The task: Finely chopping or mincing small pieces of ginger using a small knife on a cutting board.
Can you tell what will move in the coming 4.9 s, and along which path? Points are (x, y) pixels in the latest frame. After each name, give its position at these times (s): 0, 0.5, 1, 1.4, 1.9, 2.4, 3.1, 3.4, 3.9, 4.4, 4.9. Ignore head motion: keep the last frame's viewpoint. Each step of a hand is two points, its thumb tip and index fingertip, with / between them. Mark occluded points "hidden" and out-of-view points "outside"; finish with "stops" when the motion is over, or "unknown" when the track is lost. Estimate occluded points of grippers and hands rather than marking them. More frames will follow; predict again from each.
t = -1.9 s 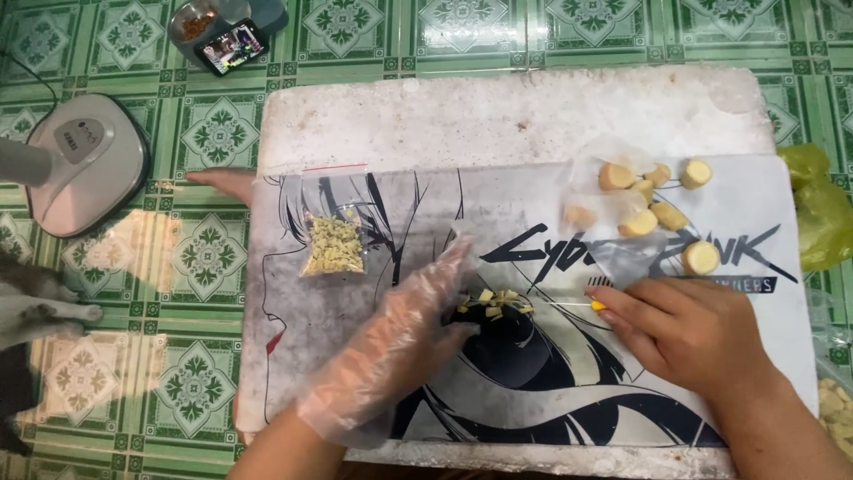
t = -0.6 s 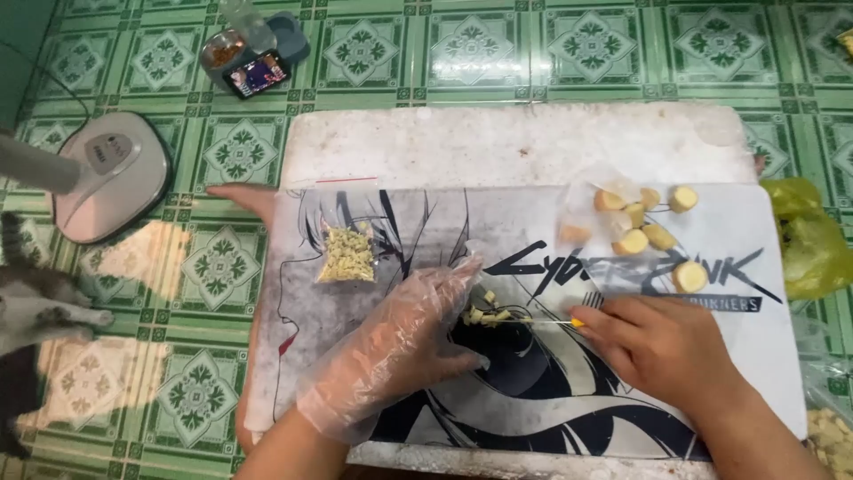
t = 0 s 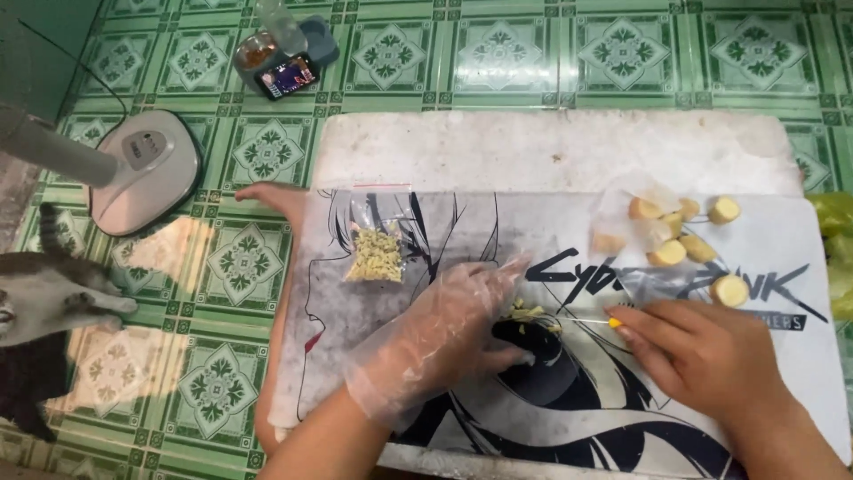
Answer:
small knife with yellow handle: (600, 321) (607, 314) (605, 318) (606, 317) (623, 316) (593, 316) (593, 309) (592, 307) (595, 324) (600, 330) (588, 330)
left hand: (513, 356)/(536, 251) (504, 335)/(525, 238) (506, 341)/(526, 242) (504, 341)/(528, 241) (504, 342)/(533, 248) (502, 337)/(533, 250) (489, 336)/(508, 246) (481, 333)/(497, 236) (495, 343)/(528, 259) (496, 336)/(528, 258) (488, 341)/(522, 254)
right hand: (630, 328)/(617, 310) (640, 320)/(629, 301) (642, 326)/(628, 308) (644, 327)/(625, 306) (660, 326)/(640, 304) (633, 321)/(612, 305) (632, 315)/(612, 294) (625, 313)/(614, 296) (626, 323)/(610, 304) (630, 331)/(612, 312) (623, 333)/(602, 310)

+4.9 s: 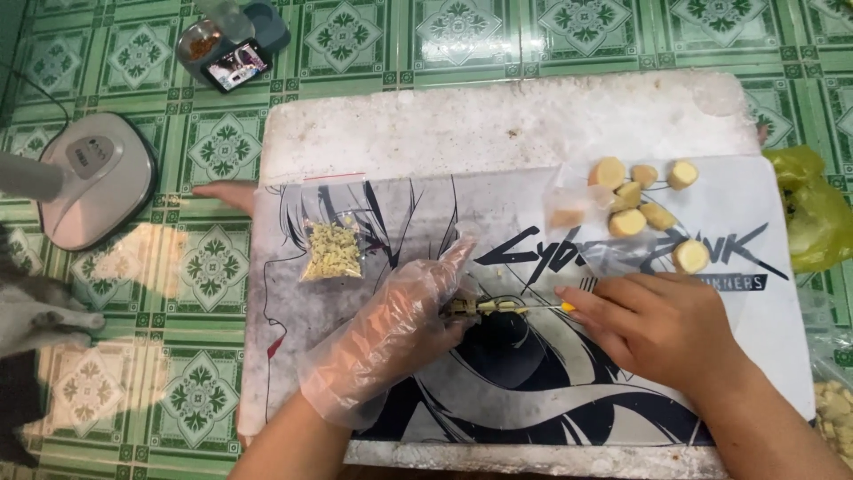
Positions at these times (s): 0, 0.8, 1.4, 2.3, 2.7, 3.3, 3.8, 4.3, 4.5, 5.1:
small knife with yellow handle: (552, 307) (563, 305) (553, 305) (567, 288) (576, 276) (575, 297) (569, 295) (562, 292) (565, 292) (568, 295)
round ginger chunk: (626, 223) (626, 223) (626, 223) (626, 223) (626, 223) hidden hidden (610, 230) (609, 233) (473, 302)
left hand: (452, 326)/(476, 236) (460, 337)/(480, 240) (455, 335)/(478, 245) (335, 257)/(356, 242) (335, 253)/(339, 241) (682, 181)/(683, 177) (651, 230)/(670, 225) (605, 229)/(632, 208) (596, 236)/(604, 218) (477, 321)/(470, 319)
right hand: (586, 306)/(564, 285) (600, 301)/(575, 283) (588, 303)/(570, 286) (604, 290)/(589, 270) (609, 277)/(600, 266) (588, 304)/(590, 295) (590, 299)/(587, 289) (587, 301)/(587, 290) (588, 298)/(588, 288) (603, 303)/(586, 278)

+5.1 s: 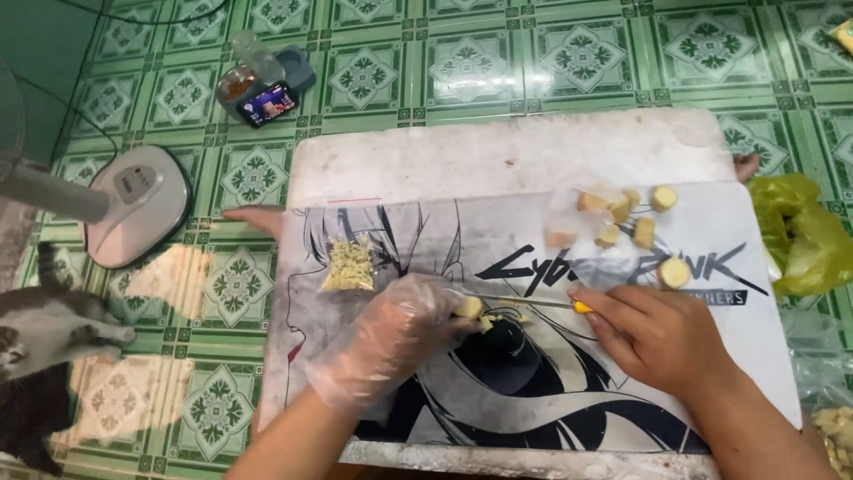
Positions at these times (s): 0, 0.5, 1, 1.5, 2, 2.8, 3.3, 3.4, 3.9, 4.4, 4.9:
small knife with yellow handle: (562, 304) (559, 297) (548, 304) (544, 309) (537, 310) (520, 312) (501, 308) (500, 306) (506, 310) (531, 326) (517, 320)
round ginger chunk: (468, 307) (468, 293) (468, 291) stops
left hand: (472, 325)/(465, 322) (459, 305)/(463, 292) (460, 308)/(464, 301) (454, 310)/(457, 304) (461, 308)/(465, 292) (455, 309)/(467, 291) (462, 304)/(470, 285) (466, 306)/(474, 285) (466, 305)/(471, 293) (464, 300)/(474, 286) (457, 308)/(470, 290)
right hand: (597, 312)/(579, 288) (593, 307)/(578, 282) (587, 320)/(565, 289) (582, 326)/(567, 293) (571, 336)/(558, 296) (549, 341)/(544, 298) (541, 337)/(522, 292) (536, 339)/(521, 295) (543, 349)/(528, 301) (563, 362)/(559, 321) (547, 354)/(540, 310)

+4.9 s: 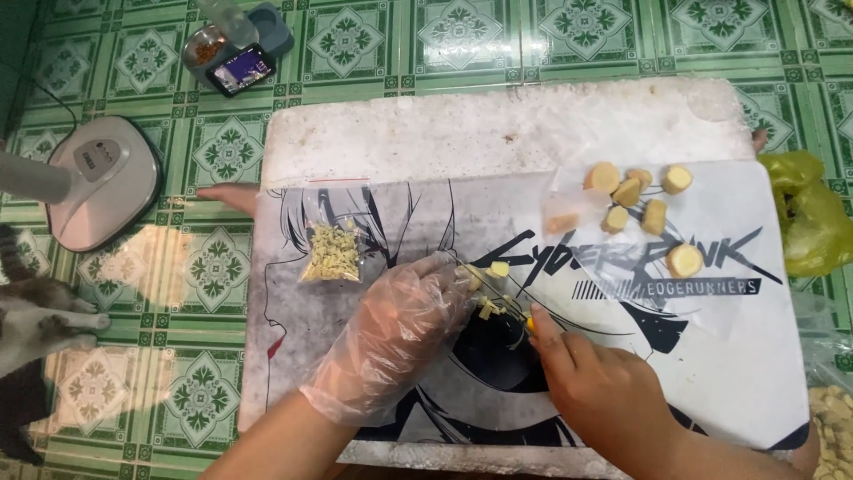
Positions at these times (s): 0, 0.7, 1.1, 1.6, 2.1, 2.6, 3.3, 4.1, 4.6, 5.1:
small knife with yellow handle: (517, 312) (492, 295) (501, 300) (498, 299) (500, 291) (523, 315) (542, 286) (523, 328) (550, 264) (558, 296)
round ginger chunk: (468, 279) (471, 277) (473, 280) (469, 280) (473, 276) (468, 272) (456, 270) (443, 268) (443, 272) (446, 260)
left hand: (456, 302)/(469, 283) (459, 307)/(480, 282) (464, 304)/(478, 286) (464, 300)/(477, 287) (461, 303)/(477, 286) (458, 286)/(462, 286) (466, 283)/(489, 258) (503, 339)/(514, 323) (438, 309)/(451, 301) (428, 280)/(436, 263)
right hand: (547, 347)/(542, 303) (525, 324)/(510, 276) (533, 337)/(517, 287) (530, 328)/(515, 284) (535, 325)/(518, 275) (544, 356)/(550, 310) (577, 311)/(553, 296) (545, 338)/(515, 334) (587, 292)/(569, 263) (610, 312)/(570, 282)

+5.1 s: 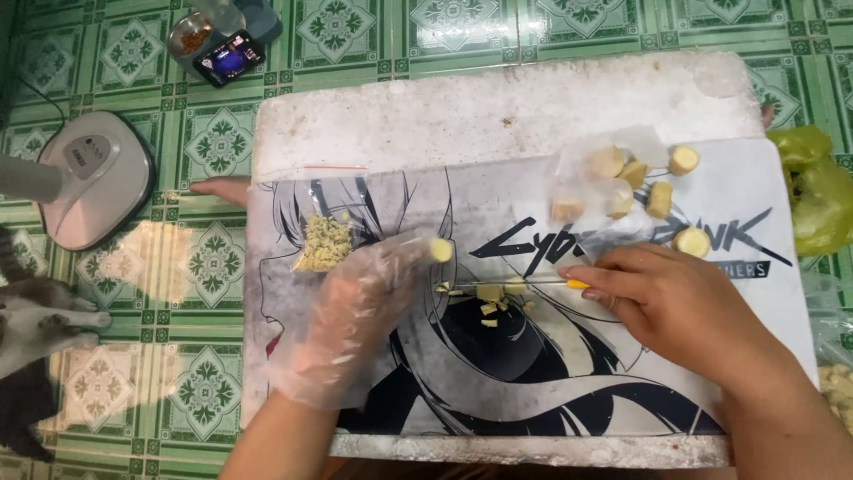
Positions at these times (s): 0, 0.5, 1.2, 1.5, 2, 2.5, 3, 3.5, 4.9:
small knife with yellow handle: (557, 283) (552, 288) (548, 289) (547, 290) (549, 287) (550, 288) (557, 287) (580, 289) (565, 292)
round ginger chunk: (440, 249) (476, 273) (492, 275) (506, 246) (513, 209) stops
left hand: (423, 270)/(430, 252) (443, 278)/(469, 268) (488, 279)/(521, 257) (498, 253)/(517, 227) (466, 314)/(496, 241) (460, 300)/(501, 240) (460, 311)/(491, 240) (465, 297)/(491, 242) (463, 306)/(490, 236)
right hand: (610, 297)/(570, 268) (605, 287)/(570, 271) (597, 297)/(565, 275) (597, 295)/(566, 273) (606, 288)/(565, 269) (601, 297)/(569, 272) (606, 297)/(569, 269) (634, 318)/(597, 282) (615, 317)/(579, 283)

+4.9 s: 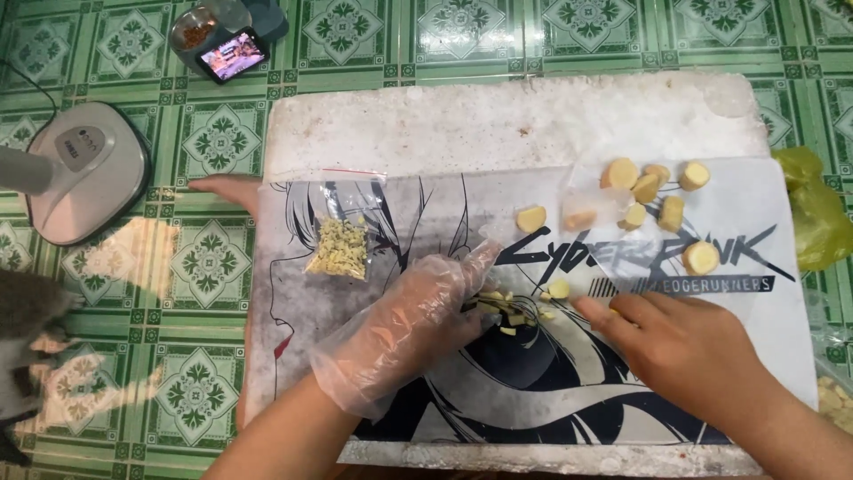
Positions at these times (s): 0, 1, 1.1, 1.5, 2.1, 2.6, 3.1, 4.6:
small knife with yellow handle: (570, 301) (584, 299) (574, 296) (574, 293) (579, 290) (584, 290) (611, 305) (553, 292)
pile of chopped ginger bits: (518, 308) (518, 308) (518, 308) (518, 308) (518, 308) (518, 308) (518, 308) (480, 307)
left hand: (472, 313)/(502, 244) (479, 315)/(505, 242) (482, 316)/(511, 242) (481, 306)/(526, 247) (492, 300)/(544, 249) (498, 308)/(552, 261) (474, 319)/(527, 247) (472, 271)/(491, 213)
right hand: (618, 326)/(585, 293) (619, 315)/(586, 284) (611, 312)/(584, 284) (618, 310)/(584, 283) (626, 308)/(592, 280) (643, 310)/(602, 277) (676, 325)/(633, 288) (592, 275)/(565, 270)

